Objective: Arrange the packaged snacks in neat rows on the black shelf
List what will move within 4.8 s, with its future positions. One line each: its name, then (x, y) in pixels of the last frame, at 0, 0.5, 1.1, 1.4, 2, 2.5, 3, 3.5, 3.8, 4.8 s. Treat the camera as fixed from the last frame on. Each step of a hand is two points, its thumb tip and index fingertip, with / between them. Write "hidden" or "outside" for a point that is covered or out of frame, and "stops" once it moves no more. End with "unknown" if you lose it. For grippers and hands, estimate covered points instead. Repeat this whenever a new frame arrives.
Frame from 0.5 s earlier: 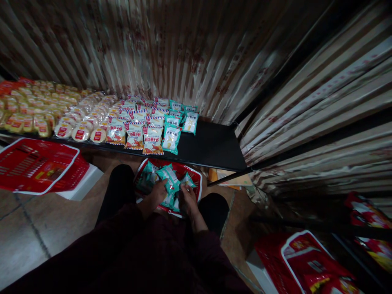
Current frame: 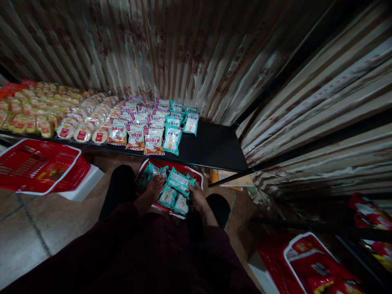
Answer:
teal and white snack packet: (179, 182) (179, 183) (181, 180) (182, 181) (179, 182) (182, 181) (182, 183) (179, 182) (180, 182) (185, 171)
left hand: (162, 176)/(164, 176) (171, 178)/(170, 178) (173, 180)/(172, 177) (176, 184)/(175, 177) (177, 186)/(176, 177) (176, 186)/(178, 180) (177, 183)/(175, 179) (179, 182)/(177, 181) (179, 181)/(177, 180) (183, 167)/(182, 169)
right hand: (188, 183)/(189, 180) (190, 175)/(191, 175) (187, 178)/(187, 176) (188, 178)/(187, 176) (188, 180)/(189, 178) (185, 182)/(188, 177) (185, 185)/(187, 179) (184, 183)/(185, 179) (185, 180)/(184, 178) (189, 175)/(188, 171)

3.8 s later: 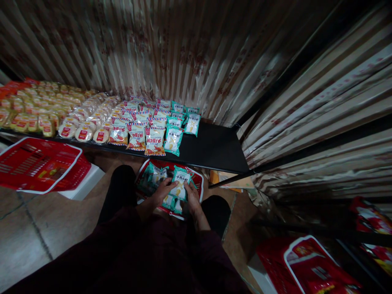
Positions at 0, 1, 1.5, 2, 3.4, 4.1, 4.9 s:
teal and white snack packet: (180, 183) (185, 173) (191, 161) (194, 154) (193, 134) stops
left hand: (180, 182)/(177, 181) (184, 168)/(183, 170) (188, 161)/(187, 160) (188, 155)/(187, 151) (193, 150)/(192, 139) (192, 148)/(191, 136) (192, 148)/(191, 134)

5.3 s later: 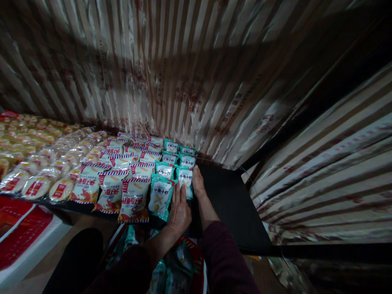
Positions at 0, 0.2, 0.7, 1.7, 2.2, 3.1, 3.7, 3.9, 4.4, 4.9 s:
teal and white snack packet: (184, 181) (184, 182) (182, 181) (181, 188) stops
teal and white snack packet: (173, 290) (173, 290) (173, 290) (173, 290) (173, 290) (170, 285) (174, 264) (175, 261) (173, 259) (169, 252)
left hand: (184, 207)/(184, 186) (184, 206)/(183, 186) (184, 209)/(186, 188) (186, 227)/(187, 205) (176, 256)/(182, 231) outside/(169, 291) outside/(167, 270) (166, 293)/(168, 266) (168, 273)/(165, 258) (164, 264)/(163, 258)
right hand: (197, 166)/(191, 163) (197, 167)/(193, 163) (199, 180)/(196, 175) (192, 206)/(191, 198) (189, 231)/(185, 221) unknown

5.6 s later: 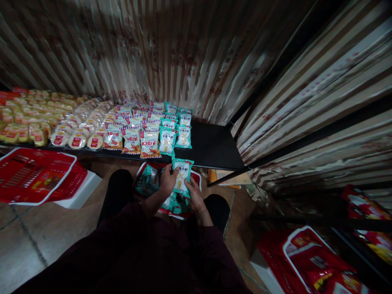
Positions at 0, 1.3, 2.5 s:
left hand: (178, 168)/(176, 166) (185, 174)/(185, 171) (182, 176)/(182, 172)

